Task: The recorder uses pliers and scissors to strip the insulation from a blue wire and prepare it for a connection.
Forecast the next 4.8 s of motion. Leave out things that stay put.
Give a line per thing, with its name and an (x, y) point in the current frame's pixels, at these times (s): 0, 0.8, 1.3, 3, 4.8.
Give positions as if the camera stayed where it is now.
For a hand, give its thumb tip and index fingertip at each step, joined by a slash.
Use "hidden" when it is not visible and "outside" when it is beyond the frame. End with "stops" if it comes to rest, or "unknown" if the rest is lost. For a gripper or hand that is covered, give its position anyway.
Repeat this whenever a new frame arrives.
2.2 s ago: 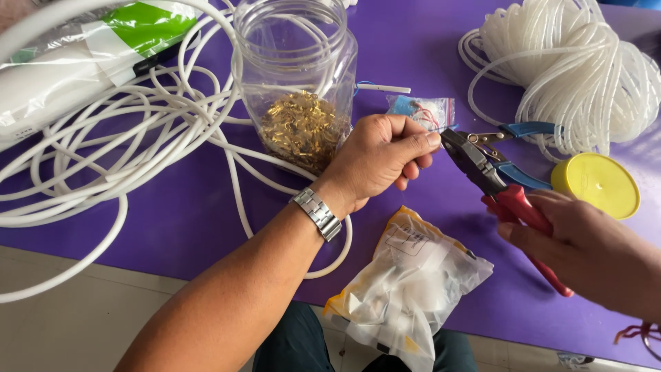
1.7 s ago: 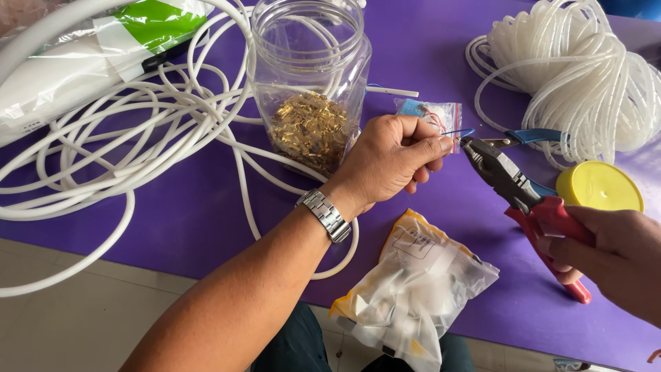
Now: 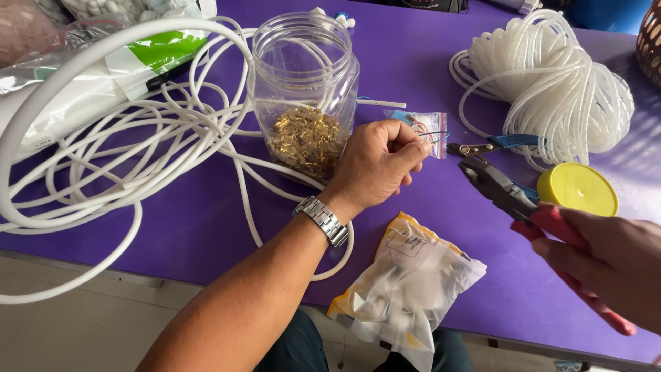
thin blue wire: (436, 133) (470, 149) (494, 177) (641, 88) (473, 62)
coil of translucent spiral wrap: (547, 88) (547, 88) (547, 88) (547, 88) (575, 59)
small zip bag of parts: (423, 126) (423, 126) (423, 126) (423, 126) (566, 118)
blue-handled cutter: (496, 155) (496, 155) (496, 155) (496, 155) (586, 177)
left hand: (430, 144)/(421, 158) (425, 140)/(430, 156) (438, 156)/(438, 169) (402, 116)/(412, 165) (423, 133)/(417, 160)

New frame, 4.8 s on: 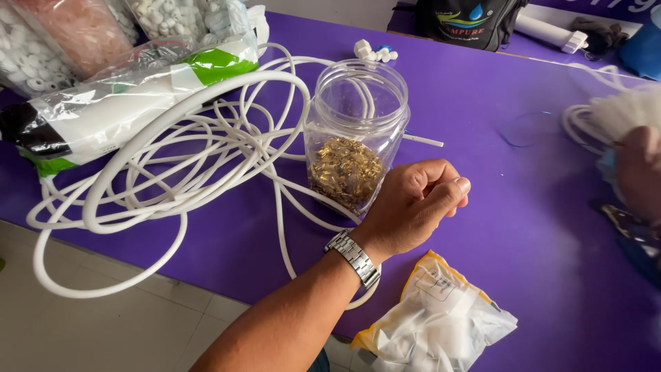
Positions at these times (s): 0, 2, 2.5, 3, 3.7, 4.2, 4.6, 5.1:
coil of translucent spiral wrap: (625, 114) outside stops
small zip bag of parts: (611, 170) (653, 179) stops
blue-handled cutter: (630, 232) (653, 234) stops
yellow-edged plastic bag of white fittings: (436, 320) (436, 320) (436, 320) (436, 320) (436, 320) (436, 320) (436, 320) (400, 333)
left hand: (465, 183)/(455, 206) (473, 211)/(468, 216) (472, 208)/(472, 204) (478, 207)/(482, 198) (468, 168)/(481, 146) (471, 168)/(475, 161) (483, 174)/(487, 169) (487, 173)/(490, 175)
right hand: (608, 144)/(621, 150) (592, 41)/(585, 44) (501, 174)/(502, 160) (510, 198)/(506, 153) (508, 172)/(490, 158) (487, 181)/(471, 178) (478, 195)/(462, 186) outside/(419, 343)

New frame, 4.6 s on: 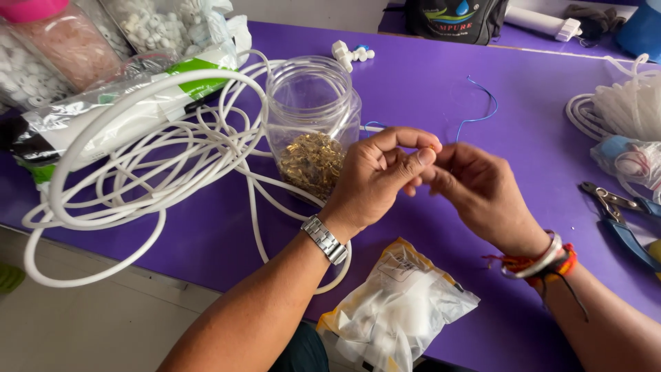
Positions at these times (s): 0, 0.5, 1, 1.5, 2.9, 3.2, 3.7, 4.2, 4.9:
thin blue wire: (483, 116) (484, 109) (484, 109) (484, 109) (484, 109) (484, 109) (484, 109) (489, 100) (497, 114)
thin blue wire: (372, 124) (372, 124) (372, 124) (372, 124) (468, 90) (457, 110) (456, 120) (530, 122) (503, 133)
yellow-edged plastic bag of white fittings: (398, 307) (379, 316) hidden hidden hidden hidden hidden hidden hidden
left hand: (429, 156)/(436, 152) (434, 155)/(440, 157) (429, 152)/(440, 151) (500, 60)/(512, 61) (441, 103)/(451, 106) (453, 103)/(465, 103) (447, 90)/(457, 83) (458, 133)/(466, 140) (456, 135)/(458, 140)
right hand: (431, 177)/(419, 169) (412, 366)/(373, 316) (594, 329)/(579, 276) (410, 201)/(404, 180) (476, 131)/(473, 128) (466, 139)/(468, 135) (458, 162)/(459, 151) (540, 92)/(538, 92) (538, 97)/(546, 101)

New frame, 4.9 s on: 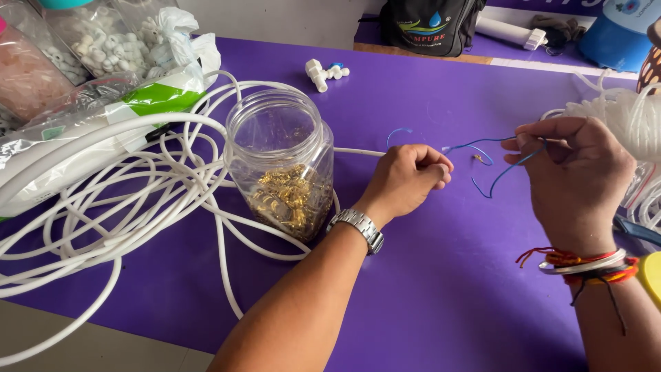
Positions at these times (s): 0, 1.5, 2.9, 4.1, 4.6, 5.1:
thin blue wire: (483, 142) (451, 194) (452, 197) stops
thin blue wire: (503, 176) (487, 211) (503, 236) (495, 236) (494, 235) (485, 238)
left hand: (445, 166)/(447, 170) (443, 141)/(453, 134) (443, 148)/(446, 137) (450, 160)/(454, 145) (449, 156)/(454, 148) (447, 154)/(454, 146)
right hand: (528, 130)/(536, 134) (484, 194)/(471, 152) (489, 162)/(485, 149) (471, 170)/(476, 153) (466, 172)/(472, 153) (463, 172)/(468, 160)

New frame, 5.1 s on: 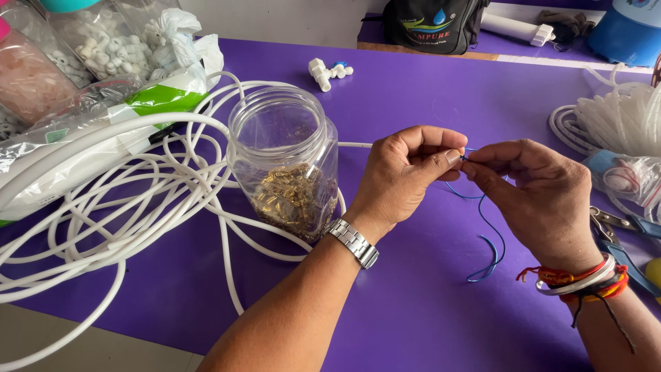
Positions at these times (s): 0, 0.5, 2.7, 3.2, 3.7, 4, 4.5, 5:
red-handled pliers: hidden hidden outside outside outside (588, 212) (504, 299) (443, 283)
thin blue wire: (465, 196) (464, 196) (508, 180) (521, 182) (523, 181) (519, 182) (523, 176) (516, 179)
thin blue wire: (496, 238) (500, 241) (490, 229) (503, 234) (505, 233) (506, 240) (490, 247) (480, 235)
left hand: (455, 151)/(462, 142) (459, 156)/(462, 148) (443, 144)/(423, 128) (456, 146)/(434, 128) (460, 147)/(435, 129) (463, 150)/(438, 128) (451, 137)/(420, 125) (447, 133)/(416, 126)

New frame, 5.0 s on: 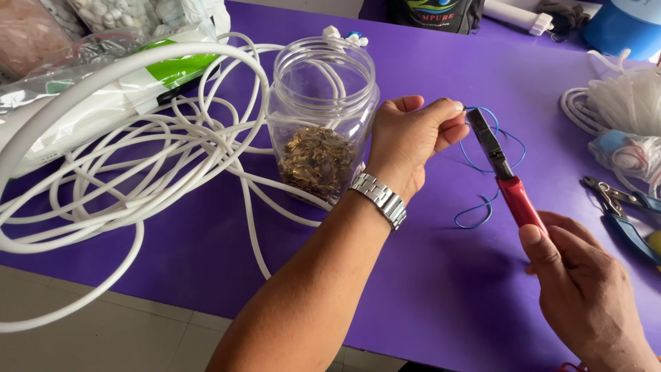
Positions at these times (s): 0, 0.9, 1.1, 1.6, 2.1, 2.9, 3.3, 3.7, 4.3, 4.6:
red-handled pliers: (508, 181) (456, 184) (455, 188) (477, 186) (479, 184) (508, 188) (521, 194) (530, 195) (545, 198) (546, 208)
left hand: (455, 102)/(423, 97) (454, 102)/(422, 99) (456, 105)/(422, 99) (457, 101)/(422, 93) (460, 102)/(423, 94) (462, 103)/(428, 90) (456, 98)/(422, 86) (457, 106)/(427, 92) (472, 117)/(471, 114) (475, 118)/(482, 102)
right hand: (529, 229)/(521, 234) (523, 223)/(531, 238) (522, 224)/(525, 228) (542, 228)/(524, 228) (537, 230)/(520, 224) (556, 223)/(534, 234) (575, 227)/(549, 272) (587, 228)/(544, 269) (584, 236)/(529, 248) (583, 251)/(526, 260)

